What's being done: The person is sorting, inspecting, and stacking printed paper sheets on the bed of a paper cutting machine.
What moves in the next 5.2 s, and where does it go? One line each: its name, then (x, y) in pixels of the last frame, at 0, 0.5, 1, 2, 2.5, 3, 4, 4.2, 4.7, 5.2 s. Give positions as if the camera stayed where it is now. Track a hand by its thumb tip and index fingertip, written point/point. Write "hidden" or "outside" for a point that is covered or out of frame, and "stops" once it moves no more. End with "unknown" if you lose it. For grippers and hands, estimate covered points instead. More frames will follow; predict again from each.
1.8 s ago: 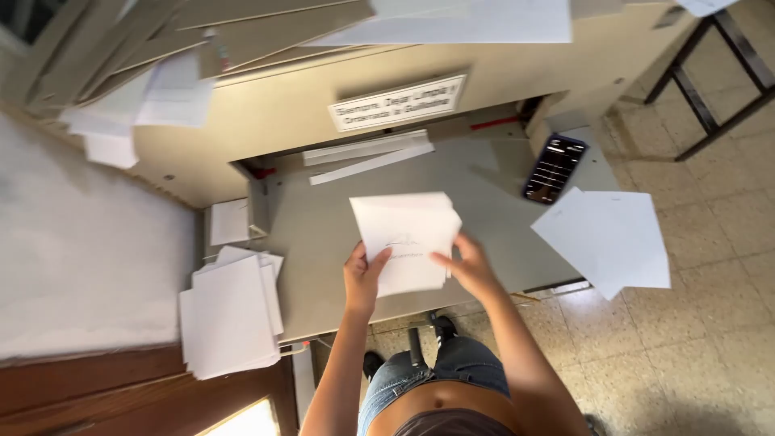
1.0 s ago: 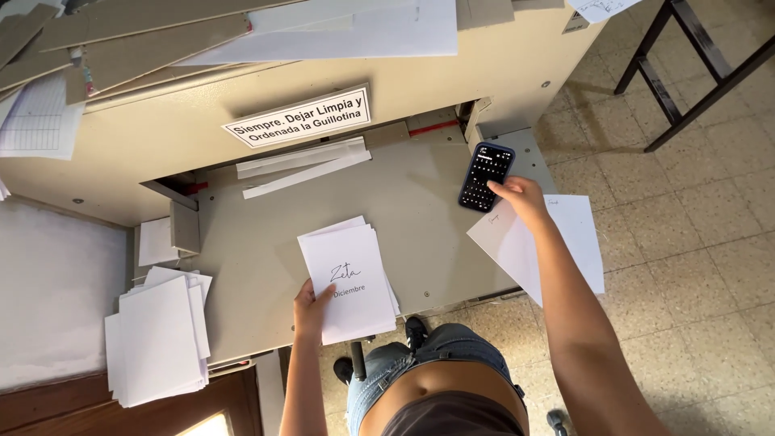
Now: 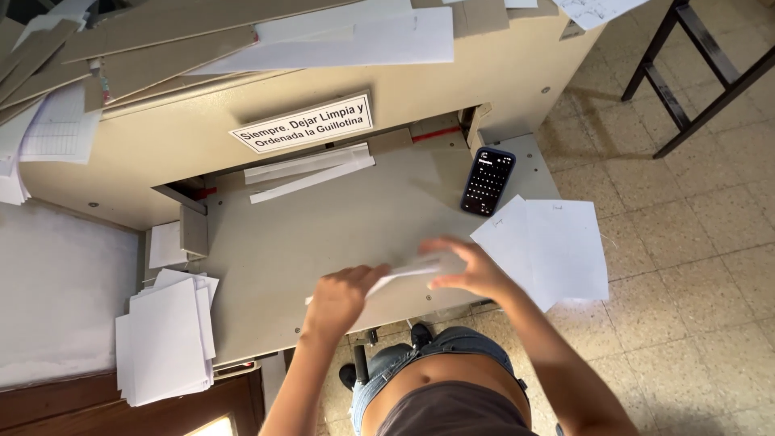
stack of white printed sheets: (394, 275) (392, 272) (399, 275) (384, 276) (376, 270) stops
bunch of sheets with 'Zeta Diciembre' cover: hidden hidden hidden hidden hidden (380, 282) (406, 261) (456, 241) (468, 238) (470, 237)
left hand: (371, 278)/(385, 271) (368, 294)/(361, 278) (382, 282)/(376, 276) (421, 337)/(429, 344) (390, 323)/(392, 298) (408, 315)/(414, 310) (386, 320)/(388, 300) (408, 323)/(413, 295) (421, 316)/(426, 300) (403, 316)/(408, 274)
right hand: (429, 288)/(421, 249) (419, 281)/(421, 270) (417, 278)/(425, 269) (408, 231)/(401, 216) (422, 256)/(419, 247) (414, 301)/(404, 298) (436, 288)/(418, 267) (470, 263)/(463, 256) (488, 260)/(490, 250) (488, 257)/(493, 247)

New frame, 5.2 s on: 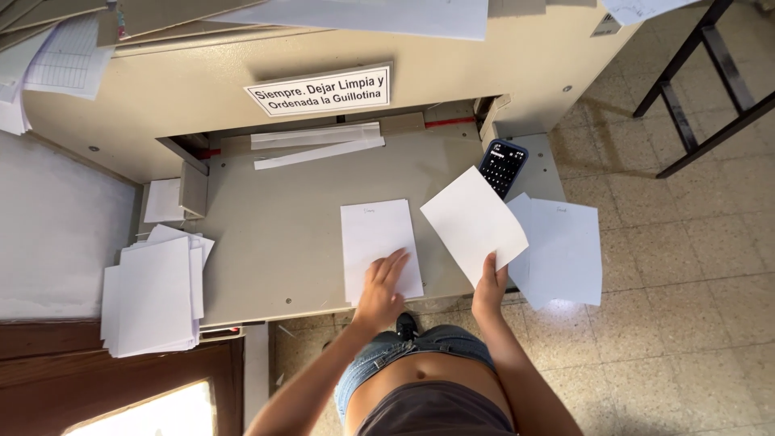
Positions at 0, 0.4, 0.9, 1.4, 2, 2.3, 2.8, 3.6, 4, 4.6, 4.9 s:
bunch of sheets with 'Zeta Diciembre' cover: (475, 226) (473, 225) (498, 221) (424, 271) (451, 241) (485, 237) (434, 259) (560, 249) (491, 283) (521, 268) (435, 268)
left hand: (397, 297)/(408, 256) (343, 295)/(348, 291) (378, 323)/(389, 323) (398, 318)/(399, 316) (387, 302)/(387, 282) (384, 304)/(384, 285) (375, 295)/(384, 282) (372, 293)/(381, 286) (368, 296)/(381, 289) (372, 294)/(378, 292) (375, 299)/(368, 307)
right hand: (490, 247)/(495, 239) (492, 254)/(496, 241) (509, 250)/(510, 234) (440, 302)/(429, 300) (482, 275)/(472, 256) (500, 261)/(499, 250) (473, 287)/(465, 275) (575, 307)/(562, 303) (515, 326)/(502, 329) (529, 296)/(569, 314) (452, 284)/(469, 278)

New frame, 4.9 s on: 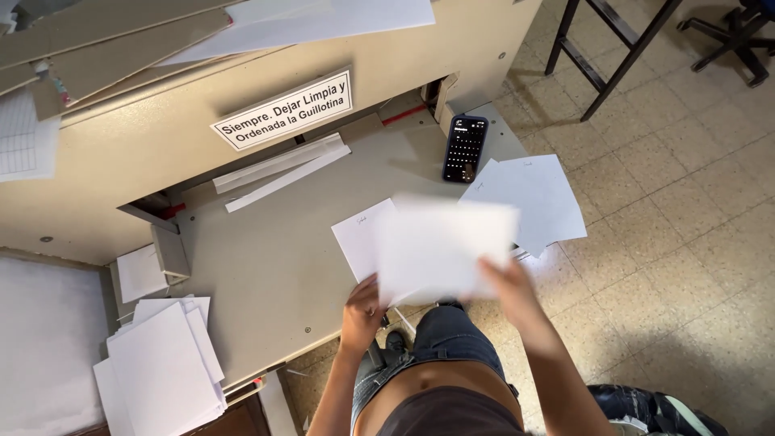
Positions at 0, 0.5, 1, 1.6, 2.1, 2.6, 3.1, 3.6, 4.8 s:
bunch of sheets with 'Zeta Diciembre' cover: (446, 249) (484, 221) (565, 172) (647, 147) (397, 342) (440, 282) (506, 237) (397, 268) (397, 259)
left hand: (395, 299)/(391, 308) (392, 295)/(396, 291) (393, 295)/(396, 288) (392, 297)/(395, 288) (392, 301)/(394, 291) (373, 302)/(391, 286) (378, 308)/(393, 300) (435, 382)/(440, 374) (407, 312)/(415, 306)
right hand: (468, 257)/(477, 249) (513, 236)/(511, 223) (581, 197)/(586, 188) (644, 184)/(661, 172) (460, 323)/(432, 312) (484, 306)/(474, 312) (511, 300)/(498, 317) (447, 295)/(431, 284) (420, 287)/(414, 285)

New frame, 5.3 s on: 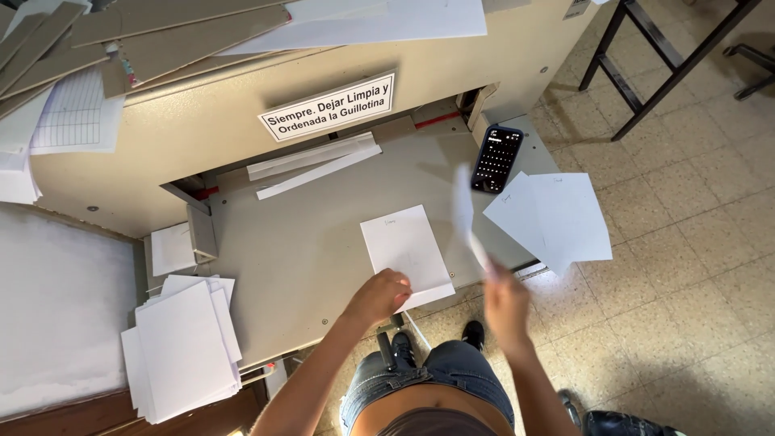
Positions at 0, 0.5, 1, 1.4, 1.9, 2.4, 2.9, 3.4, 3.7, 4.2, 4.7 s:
bunch of sheets with 'Zeta Diciembre' cover: (469, 220) (466, 242) (502, 228) (426, 265) (432, 249) (424, 246) (420, 246) (411, 250) (410, 251) (470, 198) (415, 272)
left hand: (411, 297)/(407, 299) (413, 308)/(410, 302) (412, 295)/(414, 295) (429, 293)/(434, 294) (441, 287)/(419, 278) (441, 292)/(413, 274) (439, 288)/(415, 277) (435, 288)/(414, 283) (427, 288)/(414, 281) (397, 298)/(401, 306) (419, 305)/(433, 303)
right hand: (487, 271)/(478, 267) (493, 268)/(488, 262) (500, 280)/(491, 277) (456, 297)/(438, 286) (443, 277)/(434, 278) (425, 267)/(432, 283) (426, 267)/(434, 283) (422, 275)/(435, 287) (421, 271)/(435, 285) (501, 242)/(493, 248) (439, 314)/(418, 297)

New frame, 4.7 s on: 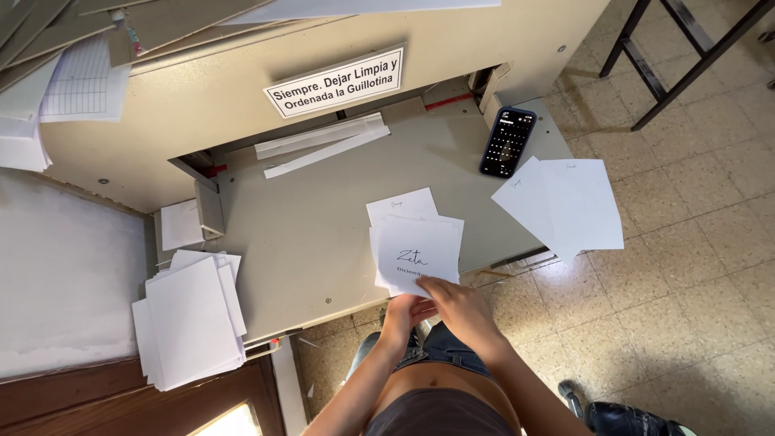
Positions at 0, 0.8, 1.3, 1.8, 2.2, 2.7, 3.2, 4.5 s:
bunch of sheets with 'Zeta Diciembre' cover: (418, 256) (513, 216) (510, 221) (512, 223) (432, 263) (492, 213) (529, 219) (515, 226)
left hand: (421, 289)/(436, 287) (403, 293)/(404, 272) (384, 231)/(373, 201) (391, 234)/(375, 207) (394, 250)/(403, 248) (388, 227)/(371, 195) (387, 227)/(378, 206) (384, 229)/(379, 202)
right hand: (440, 298)/(419, 280) (527, 251)/(532, 240) (531, 260)/(533, 252) (522, 264)/(515, 253) (443, 320)/(431, 285) (511, 258)/(505, 256) (542, 265)/(545, 257) (532, 261)/(530, 265)

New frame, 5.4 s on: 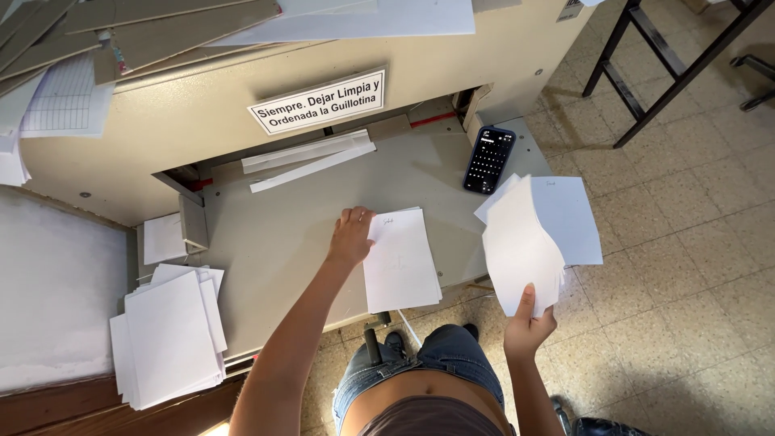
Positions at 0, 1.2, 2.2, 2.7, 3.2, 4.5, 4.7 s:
bunch of sheets with 'Zeta Diciembre' cover: (522, 246) (486, 248) (472, 246) (415, 259) (402, 257) (404, 267) (407, 266)
left hand: (372, 241)/(373, 216) (356, 240)/(350, 239) (367, 300)/(379, 291) (406, 319)/(386, 305) (395, 324)/(384, 305) (395, 303)/(395, 309) (394, 307)/(395, 312)
right hand: (530, 290)/(535, 281) (507, 289)/(506, 290) (491, 295)/(492, 285) (450, 293)/(442, 280) (439, 283)/(426, 271) (445, 296)/(412, 284) (433, 297)/(412, 287)

